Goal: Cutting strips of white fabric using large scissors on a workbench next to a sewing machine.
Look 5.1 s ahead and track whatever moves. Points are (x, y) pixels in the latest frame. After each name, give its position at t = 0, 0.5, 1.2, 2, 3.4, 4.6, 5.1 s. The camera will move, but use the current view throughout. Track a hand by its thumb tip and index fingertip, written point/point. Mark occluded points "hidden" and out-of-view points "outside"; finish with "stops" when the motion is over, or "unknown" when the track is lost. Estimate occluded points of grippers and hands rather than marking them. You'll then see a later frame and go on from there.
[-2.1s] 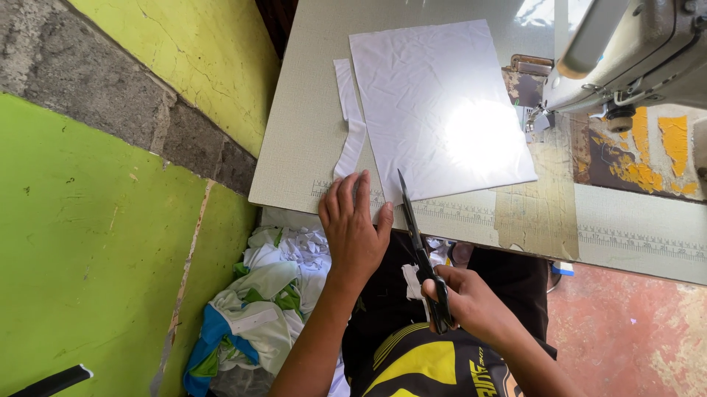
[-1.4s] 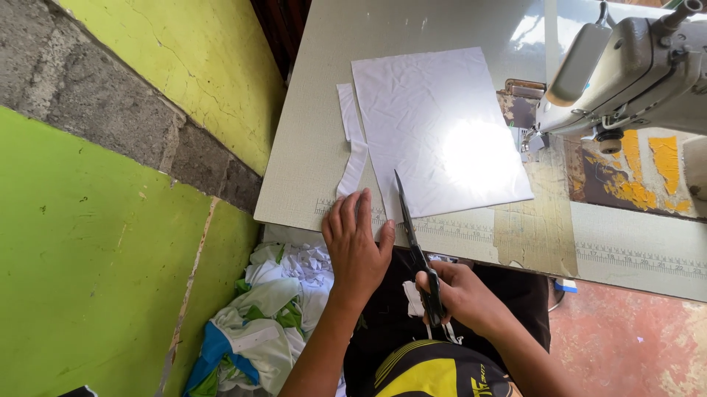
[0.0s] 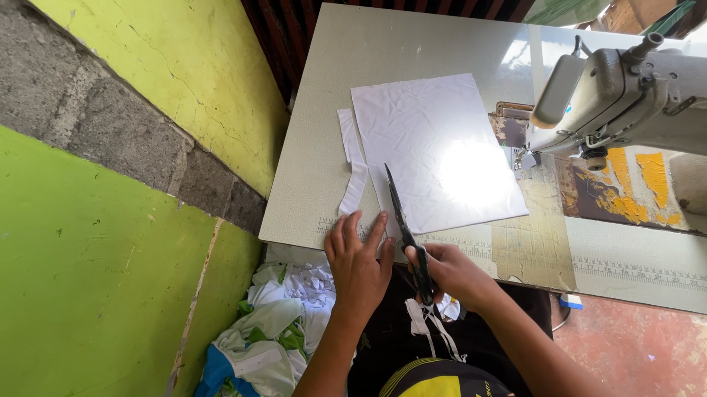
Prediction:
large black scissors: (410, 239) (408, 230) (404, 214) (397, 193) (388, 163) (379, 138) (381, 136)
right hand: (405, 248)/(409, 272) (402, 237)/(406, 260) (394, 216)/(402, 240) (389, 194)/(394, 218) (377, 158)/(386, 185) (367, 131)/(381, 162) (371, 132)/(380, 164)

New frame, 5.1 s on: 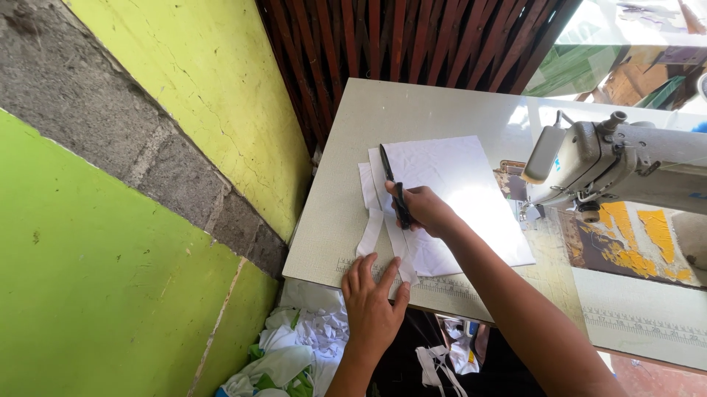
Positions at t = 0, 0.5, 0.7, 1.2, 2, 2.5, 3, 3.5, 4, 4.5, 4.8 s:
large black scissors: (395, 187) (455, 313) (464, 360) (468, 361) (453, 348) (453, 345) (448, 330) (447, 325) (442, 308) (435, 286) (435, 284)
left hand: (405, 283)/(398, 259) (393, 277)/(390, 257) (369, 272)/(372, 254) (413, 275)/(410, 254) (413, 275)/(409, 254) (413, 275)/(409, 253) (414, 275)/(396, 249) (415, 274)/(395, 249) (415, 275)/(400, 248) (414, 276)/(410, 254) (414, 276)/(410, 255)
right hand: (387, 184)/(394, 211) (467, 340)/(457, 351) (482, 396)/outside (481, 382)/outside (455, 373)/(468, 392) (453, 372)/(472, 392) (450, 353)/(455, 372) (449, 347)/(458, 366) (442, 323)/(454, 344) (436, 297)/(442, 324) (436, 296)/(441, 322)

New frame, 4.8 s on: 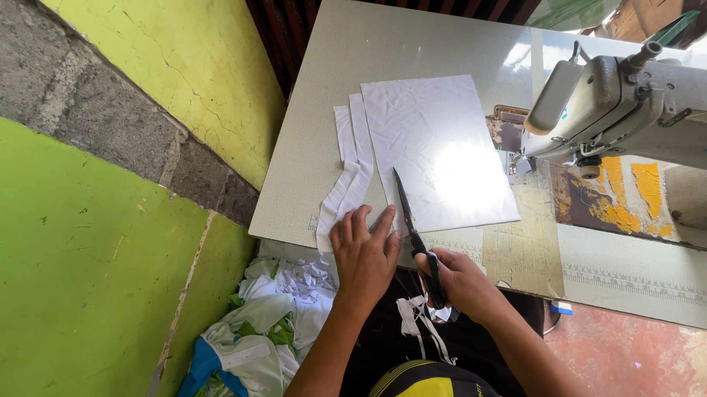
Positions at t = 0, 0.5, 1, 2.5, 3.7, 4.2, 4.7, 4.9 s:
large black scissors: (416, 241) (414, 222) (411, 215) (403, 181) (394, 152) (392, 139) (389, 133) (389, 130)
right hand: (417, 254)/(421, 279) (413, 231)/(413, 252) (409, 222)/(412, 245) (396, 180)/(403, 209) (387, 150)/(392, 178) (384, 133)/(391, 166) (383, 127)/(389, 158) (382, 124)/(391, 154)

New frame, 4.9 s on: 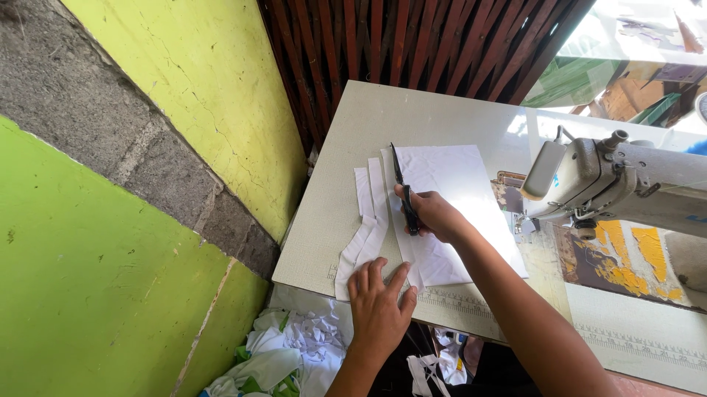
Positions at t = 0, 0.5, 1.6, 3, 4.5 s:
large black scissors: (403, 191) (434, 262) (456, 374) (446, 355) (439, 325)
left hand: (413, 288)/(406, 264) (400, 282)/(395, 264) (415, 287)/(411, 264) stops
right hand: (397, 186)/(404, 212) (444, 281)/(435, 297) outside (447, 383)/outside (435, 342)/(447, 361)

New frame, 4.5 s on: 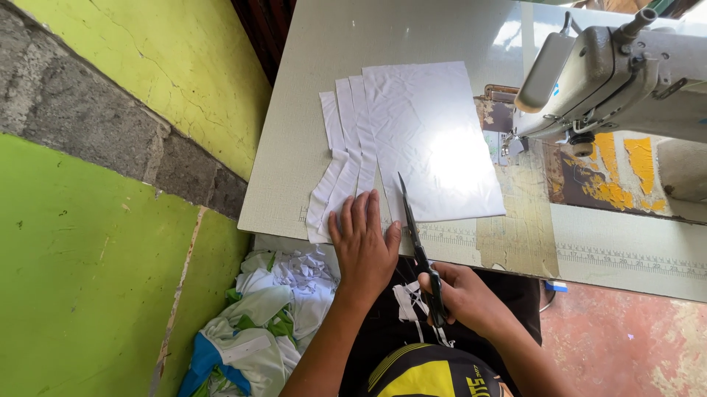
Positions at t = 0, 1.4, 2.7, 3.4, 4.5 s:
large black scissors: (422, 257) (414, 220) (407, 194) (406, 176) (398, 148)
left hand: (397, 222)/(374, 192) (397, 223)/(392, 196) stops
right hand: (418, 274)/(430, 291) (409, 228)/(413, 254) (403, 196)/(408, 224) (401, 175)/(407, 207) (391, 142)/(396, 175)

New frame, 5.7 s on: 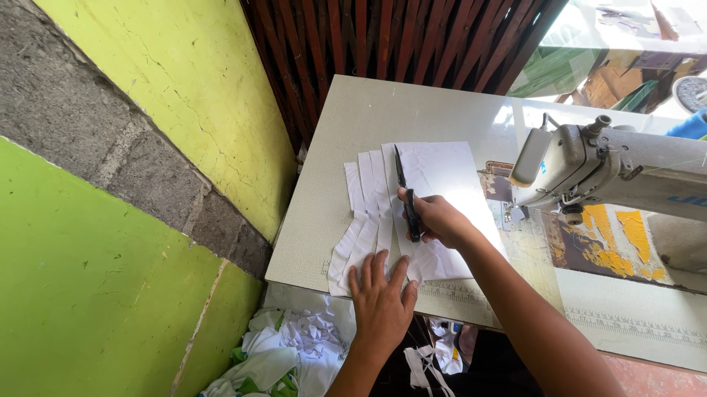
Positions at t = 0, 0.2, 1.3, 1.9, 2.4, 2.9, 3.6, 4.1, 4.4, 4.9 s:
large black scissors: (407, 195) (405, 189) (640, 316) (624, 258) (626, 266) (627, 273) (630, 269) (630, 270) (631, 270) (631, 276)
bunch of cut white fabric strips: (368, 217) (368, 217) (378, 217) (337, 294) (309, 358) (338, 342) hidden hidden hidden hidden
tangle of thin white fabric scraps: (420, 365) (420, 365) (420, 365) (420, 365) (420, 365) (420, 365) (445, 356) (457, 338) hidden hidden
left hand: (414, 283)/(405, 258) (414, 282)/(405, 258) (396, 221)/(367, 197) (313, 323)/(318, 308) (295, 359)/(296, 348) (325, 336)/(330, 328) (447, 327)/(453, 326) (454, 336)/(453, 335) (445, 379)/(425, 345) (466, 345)/(476, 341)
right hand: (400, 189)/(405, 218) (399, 183)/(404, 212) (634, 343)/(630, 350) (619, 285)/(634, 284) unknown

